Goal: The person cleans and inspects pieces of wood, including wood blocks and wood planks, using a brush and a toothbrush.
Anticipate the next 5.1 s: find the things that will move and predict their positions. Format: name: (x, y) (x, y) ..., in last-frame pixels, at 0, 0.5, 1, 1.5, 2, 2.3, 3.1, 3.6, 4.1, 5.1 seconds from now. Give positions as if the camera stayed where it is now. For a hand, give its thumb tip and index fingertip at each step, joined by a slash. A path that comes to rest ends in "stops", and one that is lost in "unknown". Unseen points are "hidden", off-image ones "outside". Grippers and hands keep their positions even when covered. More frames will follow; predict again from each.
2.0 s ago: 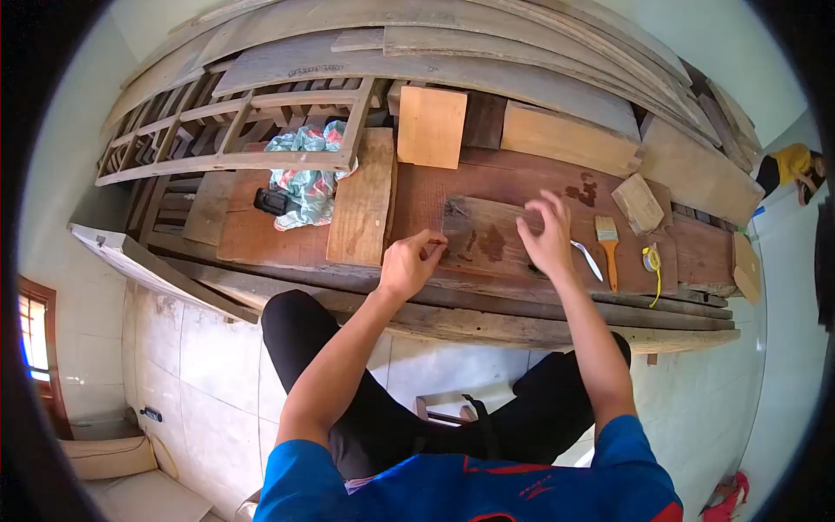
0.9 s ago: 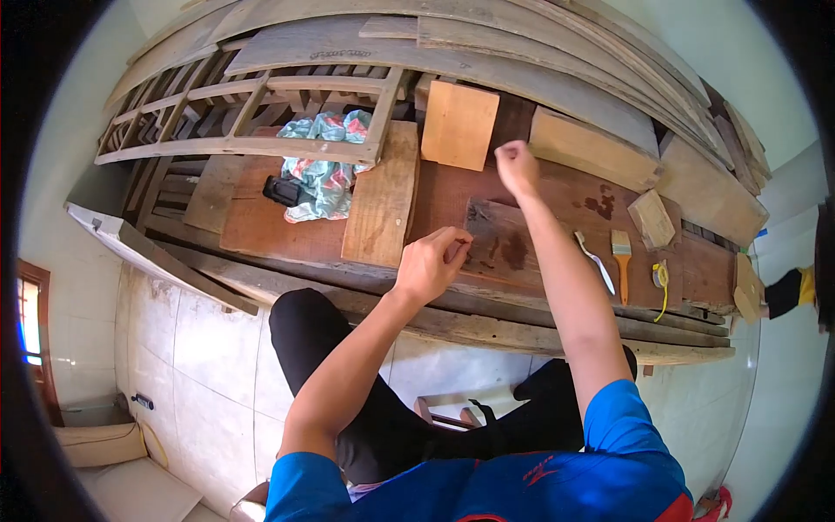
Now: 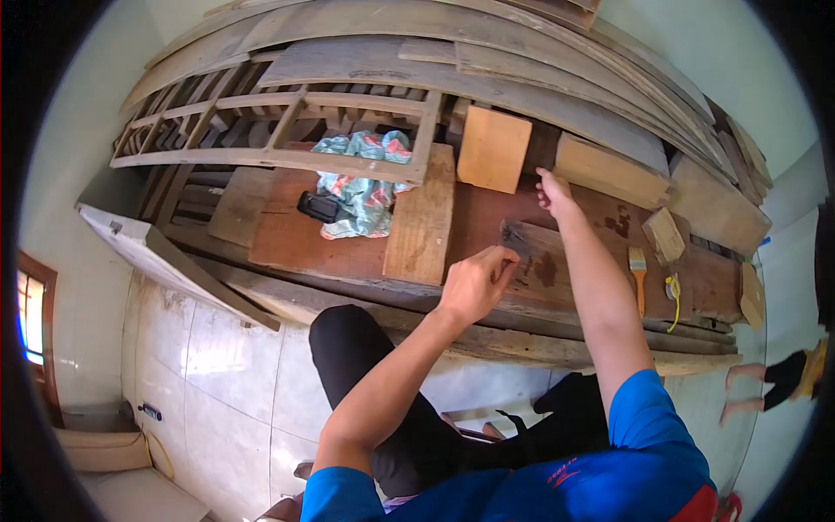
dark brown wood block: (541, 150) (541, 150) (541, 150) (538, 157) (575, 197) (563, 258) (554, 253) stops
left hand: (512, 268)/(512, 260) (504, 265)/(504, 256) (508, 265)/(507, 260) (497, 264)/(496, 258) (497, 273)/(497, 265) (512, 271)/(510, 263) (540, 222)/(530, 225) (557, 234)/(549, 228) (565, 241)/(564, 233) (508, 263)/(498, 256)
right hand: (535, 168)/(538, 180) (542, 162)/(543, 178) (543, 167)/(550, 178) (538, 164)/(554, 166) (603, 210)/(600, 211) (599, 257)/(590, 258) (589, 257)/(586, 239) (677, 256)/(667, 245) (687, 243)/(689, 231) (668, 238)/(685, 222)

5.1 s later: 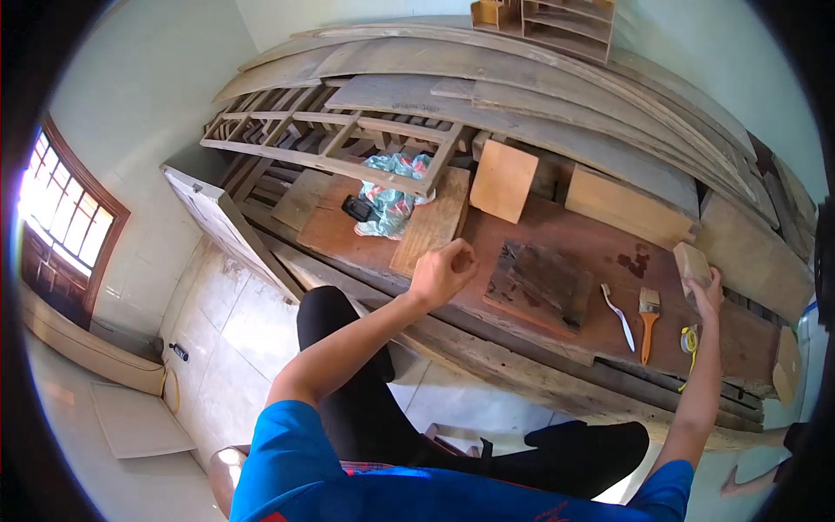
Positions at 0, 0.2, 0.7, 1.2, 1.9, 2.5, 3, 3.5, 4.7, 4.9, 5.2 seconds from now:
small pale weathered wood block: (691, 268) (717, 274) (674, 276) (685, 284) (635, 275) (670, 268) (652, 269) (647, 276) (649, 284) stops
left hand: (479, 266)/(471, 259) (465, 264)/(461, 256) (490, 272)/(490, 264) (553, 278)/(556, 268) (521, 282)/(522, 271) (483, 264)/(486, 259) (476, 255)/(481, 248) (482, 256)/(485, 250) (494, 269)/(497, 263) (495, 272)/(497, 267) (496, 276)/(495, 269)
right hand: (689, 283)/(712, 268) (730, 281)/(719, 280) (700, 297)/(684, 284) (716, 311)/(698, 290) (636, 302)/(662, 282) (655, 282)/(685, 279) (636, 285)/(669, 275) (629, 291)/(659, 282) (549, 307)/(569, 268) stops

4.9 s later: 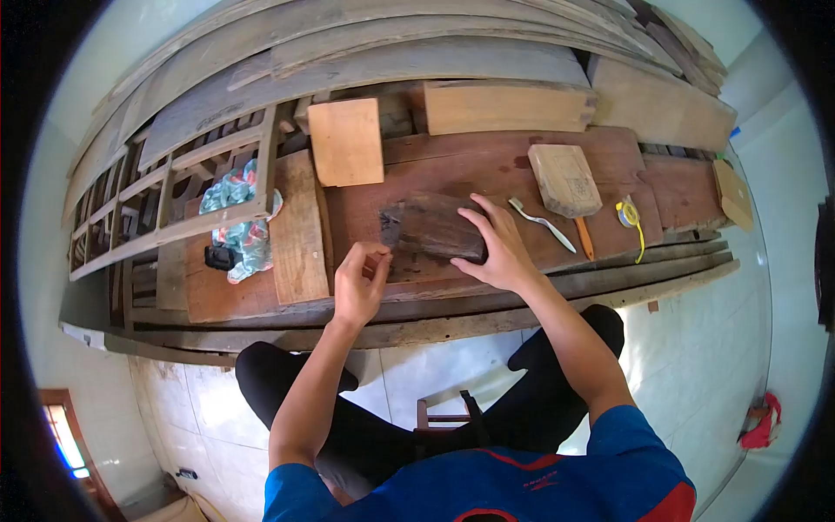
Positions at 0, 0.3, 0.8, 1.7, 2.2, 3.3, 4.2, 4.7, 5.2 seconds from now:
light orange square wood block: (346, 141) (346, 141) (346, 141) (346, 141) (346, 141) (346, 141) (346, 143) (414, 92) (608, 163)
left hand: (384, 257)/(383, 251) (387, 261)/(381, 255) (382, 259)/(377, 253) (376, 257)/(371, 251) (369, 259)/(363, 252) (365, 254)/(360, 250) (363, 255)/(357, 245) (353, 250)/(350, 247) (393, 265)/(387, 261)
right hand: (458, 260)/(464, 210) (459, 260)/(463, 210) (460, 260)/(461, 210) (459, 263)/(463, 212) (727, 328)/(761, 156) unknown

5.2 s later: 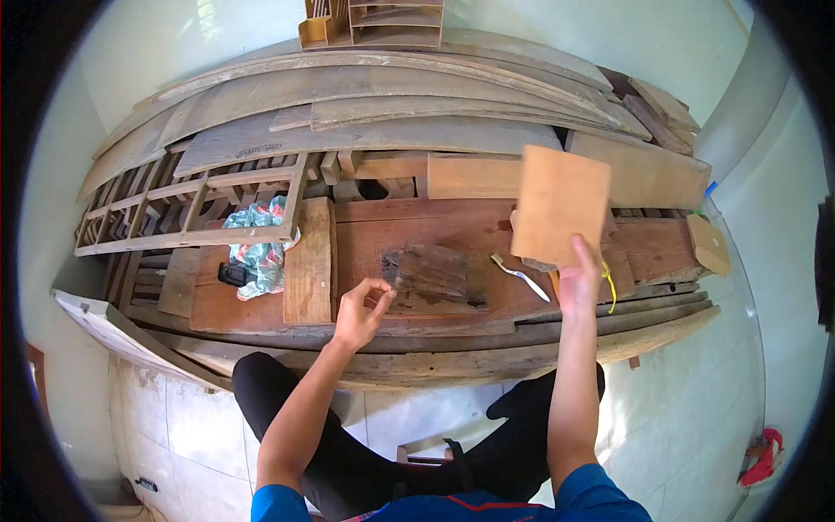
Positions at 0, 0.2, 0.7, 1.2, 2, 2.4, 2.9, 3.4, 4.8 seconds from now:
light orange square wood block: (561, 207) (588, 221) (529, 256) (511, 260) (508, 259) (453, 278) (456, 283) (466, 286) (455, 290)
left hand: (391, 292)/(387, 289) (404, 288)/(400, 282) (398, 296)/(397, 297) (401, 293)/(397, 289) stops
right hand: (580, 235)/(580, 219) (604, 254)/(597, 240) (556, 264)/(557, 257) (525, 271)/(537, 258) (524, 292)/(546, 267) (471, 317)/(488, 288) (476, 321)/(497, 290) (489, 316)/(511, 292) (474, 322)/(495, 297)

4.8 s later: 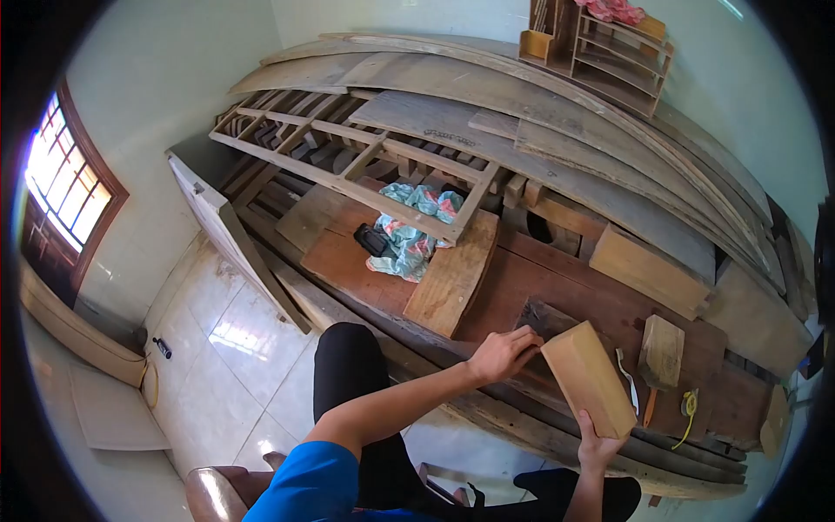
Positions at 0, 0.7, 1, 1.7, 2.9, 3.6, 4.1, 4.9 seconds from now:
light orange square wood block: (588, 378) (577, 384) (583, 380) (716, 342) (607, 346) (594, 374) (589, 370) (582, 380)
right hand: (581, 411)/(609, 397) (570, 415)/(593, 403) (574, 412)/(600, 400) (716, 369)/(729, 364) (598, 380)/(619, 369) (588, 406)/(608, 392) (585, 401)/(608, 384) (575, 411)/(595, 397)

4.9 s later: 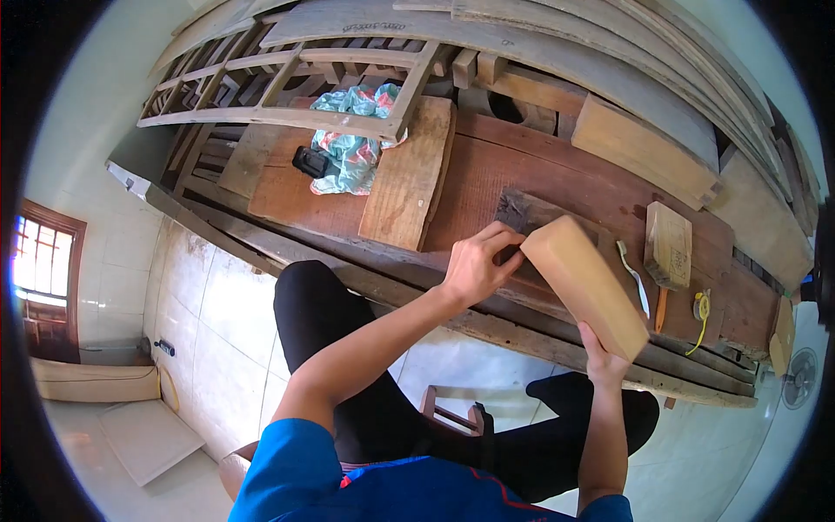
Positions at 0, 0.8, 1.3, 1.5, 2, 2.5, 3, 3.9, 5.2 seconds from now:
light orange square wood block: (583, 287) (604, 290) (597, 291) (590, 292) (588, 295) (589, 287) (588, 287) (588, 295) (620, 183)
left hand: (519, 253)/(518, 243) (520, 253)/(518, 246) (519, 253)/(519, 245) (520, 251)/(519, 245) (518, 251)/(517, 241) (524, 250)/(516, 242) (523, 259)/(520, 238) (510, 257)/(515, 225) (520, 250)/(519, 243)
right hand: (579, 326)/(601, 308) (599, 331)/(620, 308) (592, 327)/(610, 309) (588, 329)/(607, 306) (582, 330)/(599, 310) (597, 336)/(618, 310) (589, 329)/(607, 306) (576, 333)/(595, 318) (637, 211)/(651, 185)

